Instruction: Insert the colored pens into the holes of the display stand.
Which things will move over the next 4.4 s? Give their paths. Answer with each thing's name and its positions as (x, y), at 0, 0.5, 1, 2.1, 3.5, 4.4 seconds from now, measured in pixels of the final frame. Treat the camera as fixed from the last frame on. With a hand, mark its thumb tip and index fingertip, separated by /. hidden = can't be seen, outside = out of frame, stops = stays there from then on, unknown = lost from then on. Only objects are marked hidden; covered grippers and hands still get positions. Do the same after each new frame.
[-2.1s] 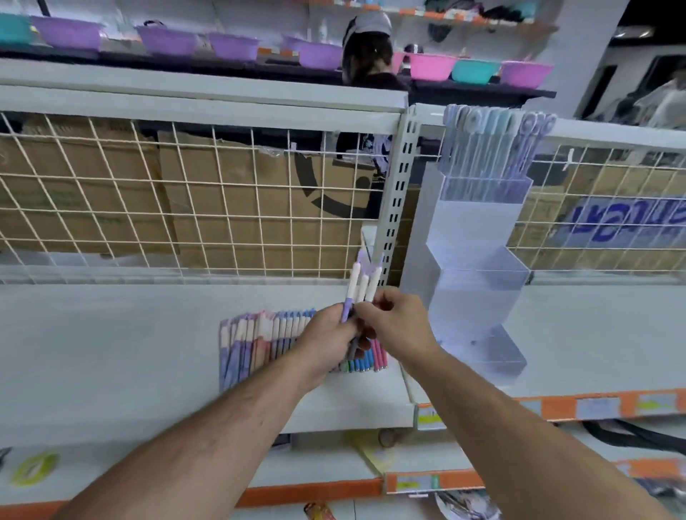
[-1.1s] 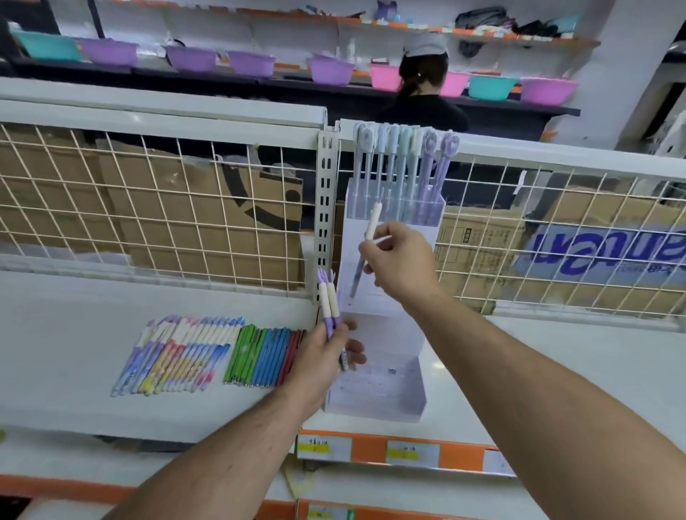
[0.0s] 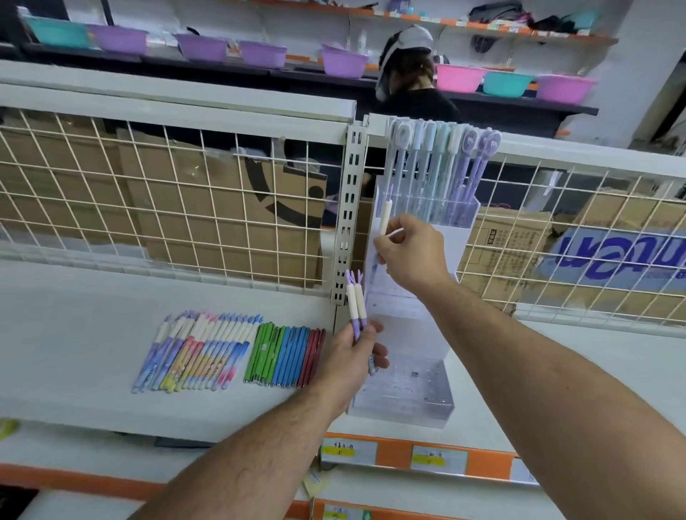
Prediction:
purple and white pen: (362, 316) (363, 316) (371, 315) (378, 256) stops
purple and white pen: (355, 316) (354, 316) (361, 318) (357, 318) (362, 319) (393, 245)
left hand: (369, 320)/(384, 327) (369, 322)/(385, 325) (372, 335)/(385, 343) (369, 331)/(385, 334) (372, 332)/(390, 337) (382, 374)/(377, 360)
right hand: (379, 237)/(382, 239) (375, 249)/(381, 251) (372, 321)/(379, 327) (380, 245)/(387, 254) (376, 291)/(383, 299) (400, 232)/(404, 243)

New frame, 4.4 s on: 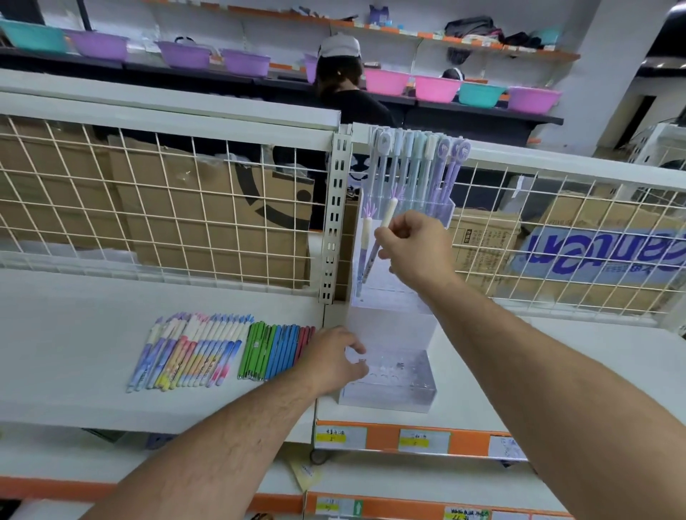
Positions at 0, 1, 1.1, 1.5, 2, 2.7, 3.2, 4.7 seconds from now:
purple and white pen: (377, 242) (365, 259) stops
left hand: (370, 364)/(365, 351) (368, 365)/(366, 350) (368, 364)/(366, 350) (352, 376)/(351, 352) (253, 376)/(255, 356) (152, 357)/(137, 350) (150, 349)/(136, 348) (162, 331)/(169, 343)
right hand: (384, 231)/(388, 240) (369, 260)/(371, 271) (370, 269)/(372, 278) (353, 310)/(356, 313) (264, 348)/(270, 344) (202, 360)/(209, 364) (204, 360)/(212, 365) (203, 343)/(198, 347)

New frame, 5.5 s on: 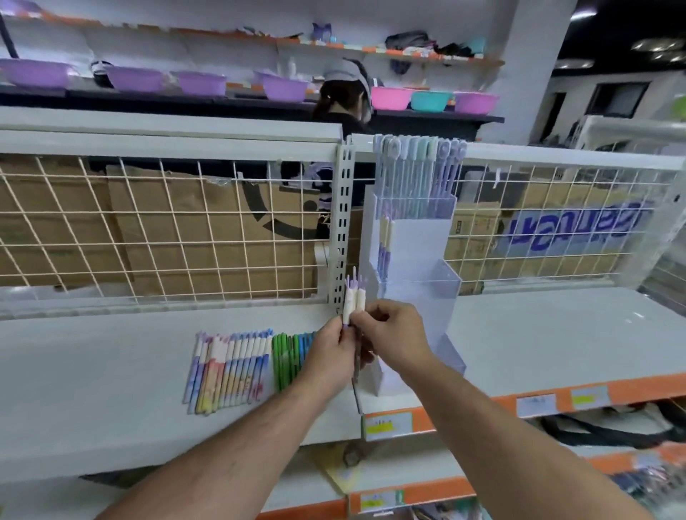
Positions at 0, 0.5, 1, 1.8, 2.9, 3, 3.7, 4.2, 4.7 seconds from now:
purple and white pen: (360, 311) (418, 279) (410, 227) (391, 243) (396, 245) (396, 245) hidden hidden hidden
purple and white pen: (353, 311) (395, 300) (386, 313) (394, 312) (416, 240) (414, 228) (398, 249) stops
purple and white pen: (346, 313) (385, 309) (377, 319) (386, 318) (388, 317) (389, 317) (389, 316) (390, 314) (401, 310)
left hand: (350, 322)/(367, 328) (392, 311)/(406, 309) (383, 321)/(399, 320) (393, 318)/(405, 323) (390, 318)/(409, 317) (390, 316)/(409, 313) (391, 316)/(410, 314) (392, 316)/(412, 315) (401, 315)/(421, 320)
right hand: (356, 317)/(355, 325) (416, 276)/(421, 281) (412, 215)/(416, 221) (391, 237)/(393, 243) (414, 234)/(418, 238) (413, 223)/(418, 227) (394, 246)/(403, 249) (400, 255)/(408, 255) (401, 307)/(409, 311)

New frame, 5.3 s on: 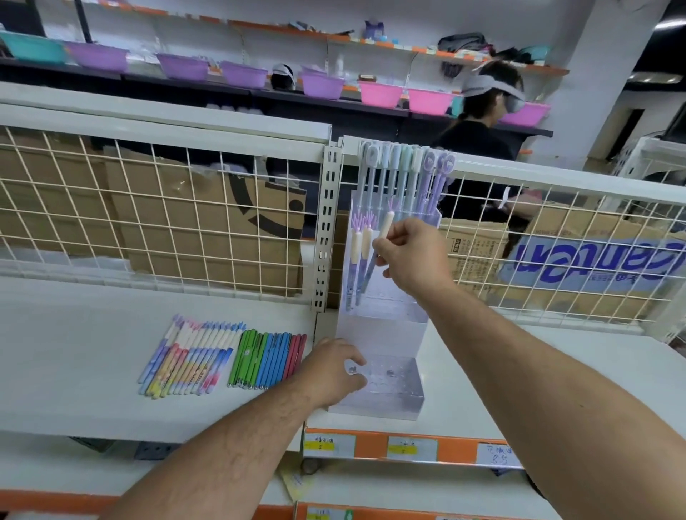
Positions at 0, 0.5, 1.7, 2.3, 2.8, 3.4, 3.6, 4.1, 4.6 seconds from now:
purple and white pen: (378, 247) (369, 261) (360, 269) hidden hidden hidden hidden hidden hidden
purple and white pen: hidden hidden hidden (158, 347) (151, 353) (145, 350) (143, 349) (142, 335) (247, 334)
purple and white pen: hidden hidden hidden (146, 343) (147, 346) (143, 349) (141, 347) (140, 332) (247, 331)
left hand: (368, 377)/(367, 362) (367, 377)/(366, 363) (326, 388)/(335, 365) (154, 350)/(144, 351) (146, 359)/(143, 356) (134, 354)/(131, 359) (134, 351)/(132, 358) (130, 340)/(134, 351) (236, 339)/(238, 360)
right hand: (380, 241)/(386, 242) (370, 257)/(376, 262) (342, 332)/(345, 333) (216, 362)/(218, 363) (221, 366)/(223, 373) (219, 365)/(223, 371) (220, 365)/(222, 372) (220, 359)/(223, 365) (252, 336)/(240, 345)

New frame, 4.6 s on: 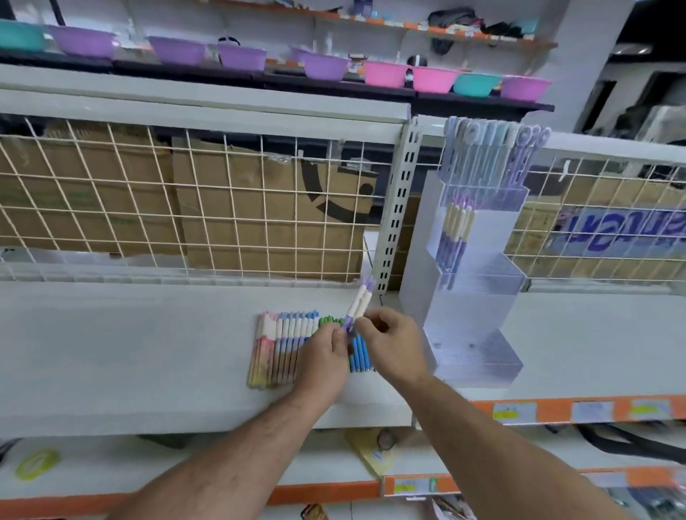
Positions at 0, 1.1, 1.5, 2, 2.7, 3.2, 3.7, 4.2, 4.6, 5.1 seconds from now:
purple and white pen: (356, 318) (495, 236) (481, 223) (470, 238) (472, 240) (472, 240) hidden hidden hidden hidden
purple and white pen: (349, 315) (444, 305) (448, 305) (451, 305) (457, 309) (483, 255) (472, 234) (462, 248) stops
left hand: (338, 325)/(347, 344) (450, 312)/(464, 317) (451, 312)/(466, 319) (453, 312)/(468, 318) (457, 314)/(474, 321) (472, 346)/(470, 329) (469, 351)/(458, 338) (470, 352)/(459, 339) (466, 350)/(456, 337) (422, 361)/(424, 346)
right hand: (360, 320)/(352, 329) (489, 225)/(492, 232) (477, 216)/(478, 221) (465, 232)/(466, 240) (466, 310)/(470, 313) (490, 246)/(489, 257) (480, 227)/(480, 236) (473, 243)/(470, 252) (480, 263)/(478, 261) (441, 310)/(440, 309)

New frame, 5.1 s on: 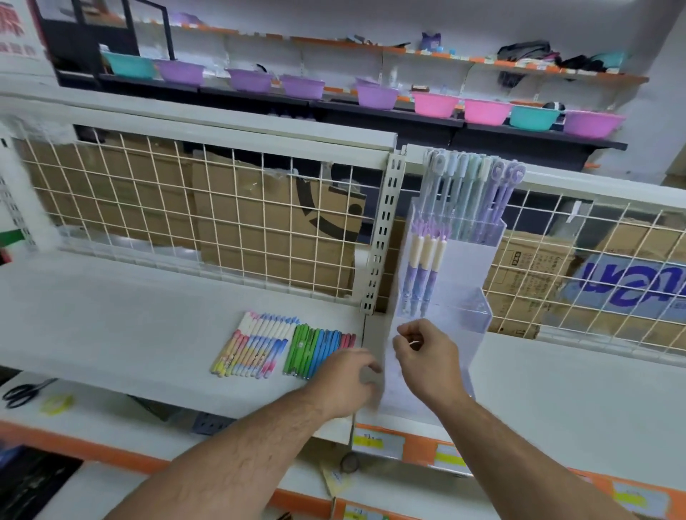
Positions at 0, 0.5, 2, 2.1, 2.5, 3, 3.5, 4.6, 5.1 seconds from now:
pink, white and yellow pen: hidden hidden (221, 334) (220, 334) (219, 332) (213, 319) (278, 322) (443, 327) (469, 256)
bunch of pink and white pens: (232, 343) (239, 333) (224, 337) (223, 336) (225, 332) (216, 316) (283, 317) (419, 325) (408, 324)
left hand: (375, 382)/(383, 368) (234, 340)/(230, 339) (211, 336)/(205, 340) (209, 338)/(205, 341) (210, 340)/(206, 340) (207, 321)/(211, 326) (272, 328)/(283, 334) (433, 334)/(452, 329) (415, 335)/(429, 342)
right hand: (399, 334)/(397, 332) (295, 351)/(300, 350) (293, 355)/(296, 363) (293, 355)/(296, 363) (292, 354)/(296, 363) (293, 351)/(294, 357) (281, 323)/(270, 321) (444, 325)/(442, 330) (471, 252)/(470, 259)

